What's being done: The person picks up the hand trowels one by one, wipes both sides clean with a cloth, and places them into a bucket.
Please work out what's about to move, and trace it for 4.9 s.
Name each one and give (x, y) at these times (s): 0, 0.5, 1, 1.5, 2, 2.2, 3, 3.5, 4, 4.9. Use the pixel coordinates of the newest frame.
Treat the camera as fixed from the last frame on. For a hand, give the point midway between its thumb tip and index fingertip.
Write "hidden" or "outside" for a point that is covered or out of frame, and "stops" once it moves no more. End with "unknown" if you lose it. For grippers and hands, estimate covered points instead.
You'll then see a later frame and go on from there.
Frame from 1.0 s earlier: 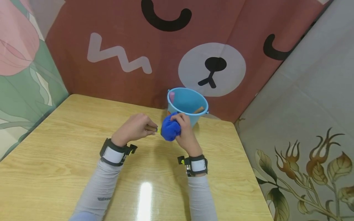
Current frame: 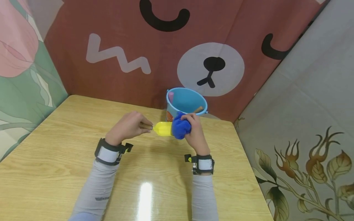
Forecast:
yellow trowel with wooden handle: (158, 128) (157, 127) (161, 131) (155, 129) (157, 130) (157, 130) (153, 127) (154, 117) (163, 115) (168, 121)
blue cloth: (181, 126) (185, 125) (177, 123) (168, 127) (171, 128) (172, 127) (180, 128) (180, 128) (174, 128) (174, 131)
left hand: (153, 130) (151, 129) (158, 133) (158, 132) (156, 132) (155, 131) (147, 128) (146, 121) (154, 119) (158, 125)
right hand: (186, 125) (189, 122) (182, 121) (171, 126) (174, 126) (176, 126) (184, 127) (183, 122) (180, 122) (179, 123)

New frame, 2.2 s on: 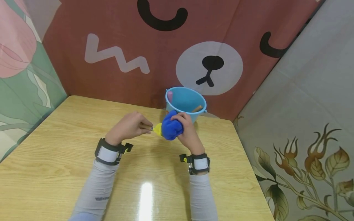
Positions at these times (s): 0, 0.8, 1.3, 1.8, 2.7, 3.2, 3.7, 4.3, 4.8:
yellow trowel with wooden handle: (157, 129) (152, 126) (153, 116) (162, 114) (166, 120) (163, 119) (160, 120) (155, 116) (162, 115)
blue cloth: (171, 126) (179, 127) (179, 127) (173, 127) (173, 130) (179, 128) (186, 125) (183, 125) (170, 128)
left hand: (154, 131) (146, 127) (145, 121) (153, 119) (157, 124) (155, 124) (150, 123) (148, 121) (154, 121)
right hand: (175, 125) (184, 126) (182, 121) (179, 121) (178, 122) (186, 125) (193, 123) (191, 124) (174, 125)

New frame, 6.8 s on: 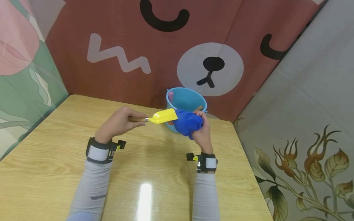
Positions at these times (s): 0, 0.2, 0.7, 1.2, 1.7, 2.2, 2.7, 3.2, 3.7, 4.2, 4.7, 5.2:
yellow trowel with wooden handle: (155, 118) (155, 115) (163, 114) (168, 115) (166, 117) (163, 119) (160, 120) (154, 117) (162, 113) (163, 115) (163, 118) (160, 118)
blue cloth: (188, 123) (187, 122) (176, 126) (169, 128) (173, 128) (177, 128) (184, 125) (184, 123) (173, 125) (170, 127) (177, 127) (181, 125)
left hand: (148, 122) (147, 120) (156, 119) (159, 119) (158, 122) (155, 123) (152, 124) (146, 121) (154, 118) (156, 119) (154, 122) (151, 123)
right hand: (194, 121) (194, 122) (183, 123) (176, 122) (177, 120) (182, 123) (190, 122) (191, 122) (182, 124) (177, 123) (183, 123) (189, 123)

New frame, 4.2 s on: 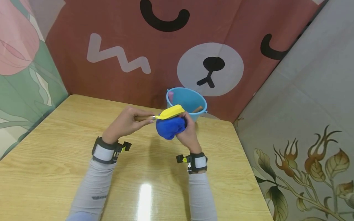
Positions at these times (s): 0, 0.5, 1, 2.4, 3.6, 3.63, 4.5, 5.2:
yellow trowel with wooden handle: (163, 115) (163, 118) (160, 118) (165, 114) (162, 119) (162, 119) (164, 113) (181, 99)
blue cloth: (170, 127) (177, 127) (181, 125) (172, 128) (181, 127) (181, 127) (206, 143) (208, 147)
left hand: (156, 119) (154, 122) (151, 123) (157, 119) (154, 123) (153, 123) (159, 118) (182, 101)
right hand: (177, 123) (183, 123) (189, 123) (179, 124) (187, 123) (187, 123) (214, 143) (214, 146)

